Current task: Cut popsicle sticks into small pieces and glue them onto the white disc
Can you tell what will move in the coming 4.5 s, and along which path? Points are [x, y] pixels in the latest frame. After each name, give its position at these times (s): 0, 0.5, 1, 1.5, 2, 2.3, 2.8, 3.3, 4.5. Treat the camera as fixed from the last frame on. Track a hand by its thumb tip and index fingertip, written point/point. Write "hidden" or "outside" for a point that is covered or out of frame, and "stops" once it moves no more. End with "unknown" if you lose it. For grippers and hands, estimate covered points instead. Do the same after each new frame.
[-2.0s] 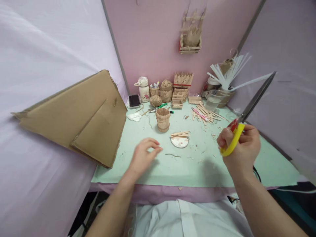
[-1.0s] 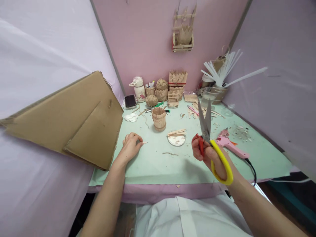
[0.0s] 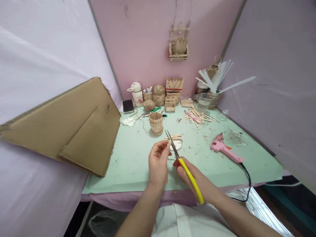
scissors with yellow and red handles: [177, 157] [176, 157] [178, 158] [182, 161] [187, 165] [190, 168] [193, 174] [191, 173] [187, 168]
small popsicle stick piece: [169, 142] [168, 145] [169, 145] [170, 150] [178, 154] [178, 156] [172, 158] [175, 158] [158, 142]
left hand: [170, 146]/[168, 143] [170, 147]/[168, 145] [171, 148]/[169, 148] [171, 150]/[169, 150] [178, 155]/[176, 157] [177, 157]/[176, 157] [170, 157]/[170, 157] [174, 158]/[175, 158] [156, 143]/[153, 141]
right hand: [176, 165]/[177, 171] [175, 166]/[177, 173] [176, 166]/[181, 174] [182, 171]/[188, 178] [185, 180]/[193, 181] [189, 179]/[198, 184] [195, 185]/[208, 191] [193, 183]/[204, 191] [192, 182]/[197, 179]

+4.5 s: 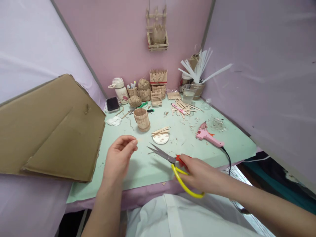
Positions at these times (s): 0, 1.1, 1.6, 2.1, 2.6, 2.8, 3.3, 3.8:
scissors with yellow and red handles: [173, 161] [143, 153] stops
small popsicle stick piece: [137, 140] [164, 129] [189, 85] [190, 84] [192, 83] [193, 83] [174, 108] [174, 127]
left hand: [137, 141]/[134, 140] [163, 134]/[164, 132] [151, 131]/[151, 131] [150, 131]/[150, 132] [149, 131]/[148, 133] [151, 130]/[151, 132] [169, 120]/[168, 120] [174, 127]/[174, 130]
right hand: [177, 173]/[182, 169] [170, 119]/[170, 122] [186, 79]/[187, 77] unknown

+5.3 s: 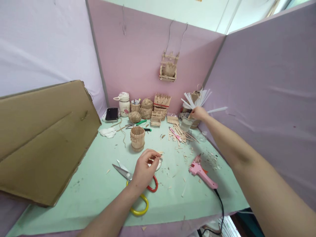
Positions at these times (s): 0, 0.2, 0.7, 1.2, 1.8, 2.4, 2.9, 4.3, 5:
scissors with yellow and red handles: [130, 177] [130, 177] [130, 177] [129, 179] [157, 172] [149, 193] [148, 195] [160, 198] [156, 202]
small popsicle stick piece: hidden hidden [152, 181] [122, 177] [121, 177] [134, 182] [132, 182] [136, 188] [137, 187]
left hand: [157, 157]/[161, 157] [157, 157]/[160, 157] [148, 174]/[151, 174] [122, 179]/[122, 174] [120, 179]/[121, 173] [135, 184]/[134, 179] [133, 186]/[132, 183] [137, 190]/[135, 186] [138, 193]/[136, 183]

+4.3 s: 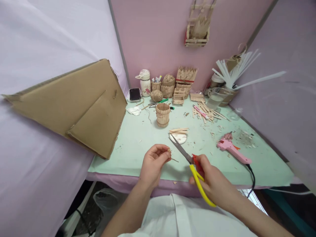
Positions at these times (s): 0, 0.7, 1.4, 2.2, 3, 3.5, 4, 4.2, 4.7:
right hand: [191, 175]/[194, 167] [187, 181]/[189, 165] [193, 175]/[199, 173] [193, 180]/[196, 171] [187, 179]/[190, 163] [185, 177]/[192, 167] [185, 178]/[192, 170] [186, 179]/[192, 171] [192, 174]/[199, 169]

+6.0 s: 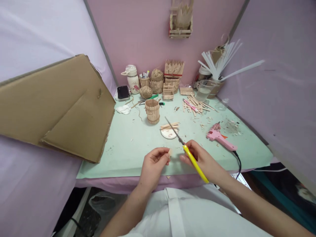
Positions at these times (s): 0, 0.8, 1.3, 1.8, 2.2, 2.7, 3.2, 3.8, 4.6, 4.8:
scissors with yellow and red handles: [184, 145] [183, 159] [185, 161] [190, 162] [188, 161] [188, 161] [190, 163] [192, 162] [189, 161] [189, 162]
right hand: [180, 157]/[188, 154] [183, 174]/[191, 165] [185, 173]/[194, 169] [192, 172]/[201, 169] [189, 175]/[199, 168] [191, 175]/[199, 168] [193, 172]/[197, 169] [196, 171]/[202, 170] [193, 172]/[198, 168] [194, 173]/[198, 168]

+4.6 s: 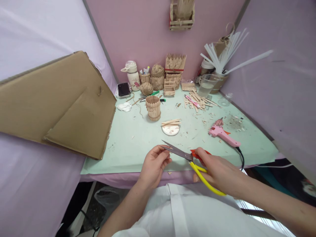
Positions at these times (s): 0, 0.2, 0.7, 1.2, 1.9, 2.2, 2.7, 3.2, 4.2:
scissors with yellow and red handles: [190, 157] [190, 158] [192, 158] [192, 158] [191, 160] [191, 161] [192, 161] [193, 162] [193, 146]
right hand: [194, 168]/[199, 164] [195, 169]/[199, 164] [196, 168]/[204, 167] [195, 171]/[202, 167] [197, 171]/[201, 167] [197, 172]/[202, 169] [197, 171]/[199, 168] [198, 173]/[201, 170] [189, 160]/[198, 159]

